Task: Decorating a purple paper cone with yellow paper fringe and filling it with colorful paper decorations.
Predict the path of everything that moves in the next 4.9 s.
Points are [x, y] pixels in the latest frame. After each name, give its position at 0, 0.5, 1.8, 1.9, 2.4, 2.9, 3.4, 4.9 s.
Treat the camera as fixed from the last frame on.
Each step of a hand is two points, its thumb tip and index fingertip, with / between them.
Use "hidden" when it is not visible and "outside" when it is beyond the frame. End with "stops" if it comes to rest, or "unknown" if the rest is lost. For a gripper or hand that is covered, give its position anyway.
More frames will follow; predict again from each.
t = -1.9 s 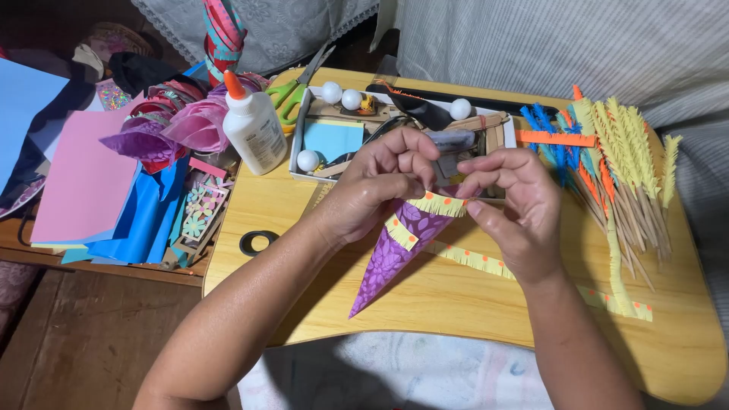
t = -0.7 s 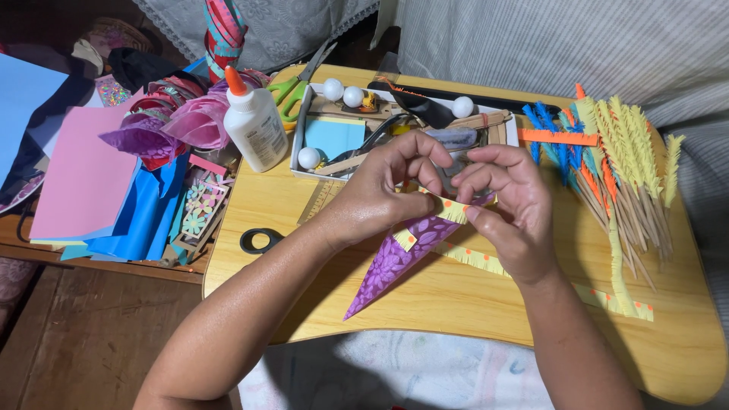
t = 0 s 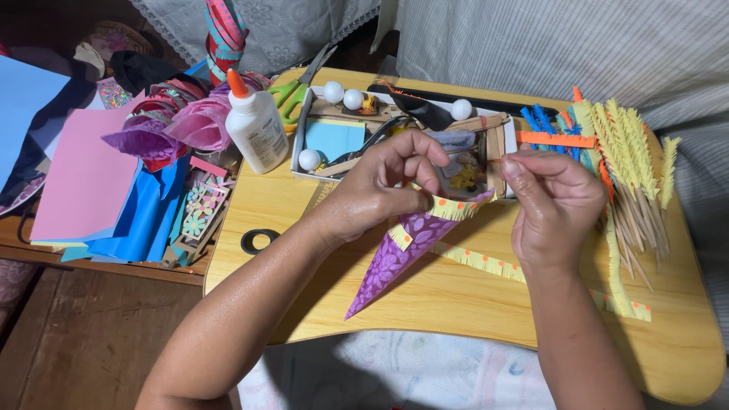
purple paper cone with yellow fringe: [408, 243] [430, 255] [440, 237] [439, 233] [432, 213] [414, 131] [465, 140] [458, 169]
left hand: [420, 206]/[441, 163] [439, 227]/[458, 177] [434, 262]/[415, 147] [433, 262]/[416, 148] [422, 245]/[446, 155] [430, 171]/[353, 51] [453, 189]/[385, 73] [467, 220]/[463, 178]
right hand: [508, 171]/[523, 168] [558, 152]/[509, 146] [574, 147]/[508, 132] [571, 151]/[506, 126] [622, 171]/[546, 106] [436, 216]/[437, 162] [452, 211]/[447, 161] [471, 245]/[433, 219]

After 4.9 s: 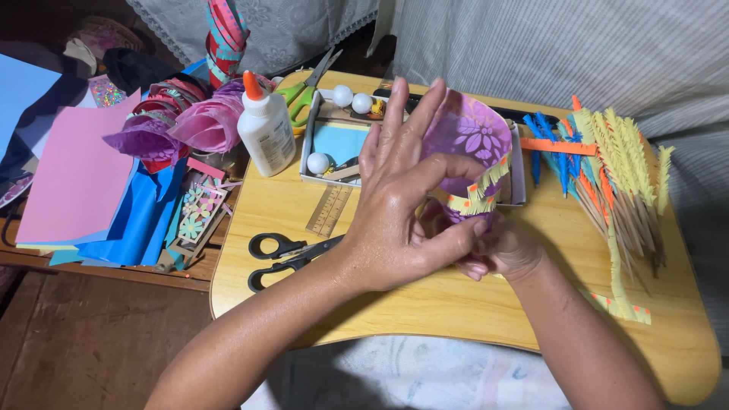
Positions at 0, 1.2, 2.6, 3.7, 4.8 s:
purple paper cone with yellow fringe: [469, 177] [473, 171] [484, 175] [437, 181] [409, 208]
white glue bottle with orange cap: [265, 131] [265, 131] [265, 129] [322, 81] [340, 79]
left hand: [482, 228]/[477, 186] [443, 208]/[457, 192] [284, 136]/[265, 103] [209, 73]/[313, 42] [360, 106]/[326, 52]
right hand: [479, 252]/[439, 225] [457, 250]/[436, 217] [472, 256]/[441, 206] [442, 238]/[413, 194] [423, 252]/[405, 233]

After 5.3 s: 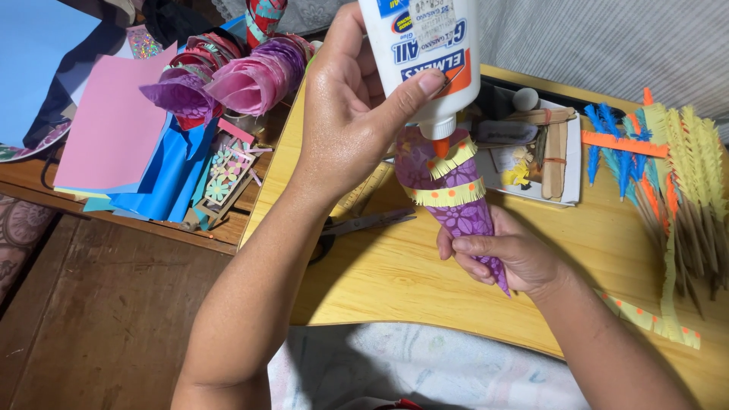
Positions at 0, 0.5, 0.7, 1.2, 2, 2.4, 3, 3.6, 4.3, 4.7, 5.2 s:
purple paper cone with yellow fringe: [451, 199] [451, 199] [451, 199] [452, 199] [465, 185] [553, 138] [570, 132] [624, 135] outside outside [680, 182]
white glue bottle with orange cap: [424, 48] [424, 48] [423, 49] [426, 50] [335, 21] [255, 54] [321, 77] [328, 82] stops
left hand: [435, 89]/[407, 13] [436, 87]/[408, 14] [437, 88]/[406, 16] [438, 91]/[410, 18] [335, 18]/outside [294, 56]/[284, 43] [318, 98]/[328, 82] [341, 98]/[350, 83] [509, 128]/[510, 132] [531, 104]/[517, 105] [510, 94]/[519, 100]
right hand: [464, 246]/[442, 222] [463, 246]/[443, 219] [464, 246]/[444, 222] [464, 247]/[443, 219] [473, 239]/[455, 210] [522, 187]/[518, 140] [537, 170]/[532, 133] [579, 175]/[578, 129] [645, 215]/[667, 185] [705, 212]/outside [609, 226]/[635, 188]

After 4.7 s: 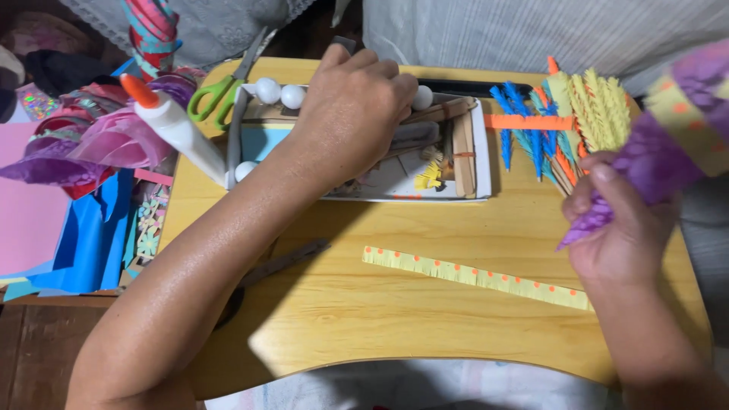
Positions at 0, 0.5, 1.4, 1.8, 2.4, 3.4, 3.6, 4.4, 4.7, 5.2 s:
purple paper cone with yellow fringe: [661, 142] [571, 149] [488, 180] [483, 192] [478, 193] [476, 193] [476, 193] [476, 194] stops
wooden popsicle stick: hidden hidden [363, 136] [371, 135] [367, 124] [385, 138] [382, 136] [371, 122] [366, 127] [376, 160]
left hand: [404, 101]/[392, 105] [388, 92]/[399, 97] [374, 129]/[362, 131] [369, 166]/[368, 156] [380, 152]/[371, 140] [397, 167]/[389, 154] [395, 165]/[388, 151] [365, 128]/[369, 120] [361, 128]/[369, 123] [384, 172]/[388, 170]
right hand: [599, 175]/[635, 133] [516, 208]/[534, 162] [477, 240]/[470, 193] [471, 259]/[465, 228] [465, 258]/[462, 226] [461, 258]/[460, 224] [461, 260]/[460, 225] [461, 261]/[458, 229] [464, 262]/[460, 233] [460, 265]/[454, 246]

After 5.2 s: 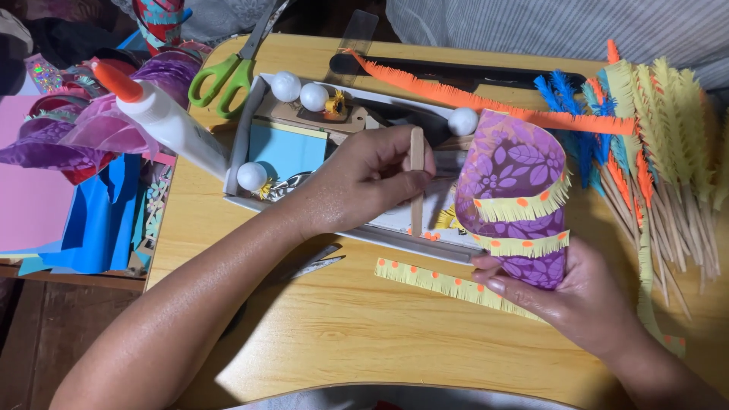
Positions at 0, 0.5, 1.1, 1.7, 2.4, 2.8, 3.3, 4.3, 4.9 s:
purple paper cone with yellow fringe: [519, 212] [520, 214] [520, 201] [517, 195] [517, 196] [518, 196] [523, 194] [528, 203] [580, 193]
wooden popsicle stick: [417, 180] [423, 185] [414, 150] [447, 185] [448, 183] [439, 172] [427, 150] hidden hidden
left hand: [420, 184]/[426, 182] [424, 192]/[429, 190] [421, 158]/[421, 153] [458, 199]/[455, 179] [463, 201]/[462, 177] [449, 190]/[452, 169] [411, 189]/[395, 188] [463, 223]/[494, 135] [475, 243]/[456, 220]
right hand: [499, 287]/[493, 265] [497, 287]/[495, 265] [501, 281]/[498, 242] [502, 276]/[500, 232] [502, 277]/[502, 234] [503, 275]/[502, 234] [507, 276]/[501, 228] [504, 282]/[503, 234] [544, 276]/[536, 204]

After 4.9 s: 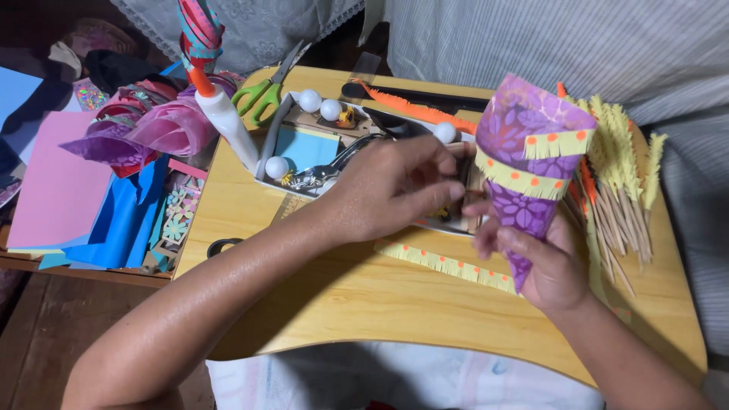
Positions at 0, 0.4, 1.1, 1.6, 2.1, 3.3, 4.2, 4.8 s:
purple paper cone with yellow fringe: [529, 177] [493, 159] [459, 162] [461, 167] [461, 167] [441, 185] [454, 166] [456, 167]
left hand: [455, 197]/[442, 184] [467, 264]/[461, 185] [399, 207]/[413, 185] [399, 210]/[413, 186] [401, 210]/[415, 184] [396, 183]/[396, 154] [397, 202]/[407, 171] [397, 204]/[409, 172]
right hand: [505, 238]/[500, 188] [458, 202]/[459, 196] [520, 224]/[512, 189] [503, 212]/[497, 195] [499, 209]/[497, 198] [475, 228]/[473, 220] [492, 206]/[493, 197] [493, 203]/[497, 200]

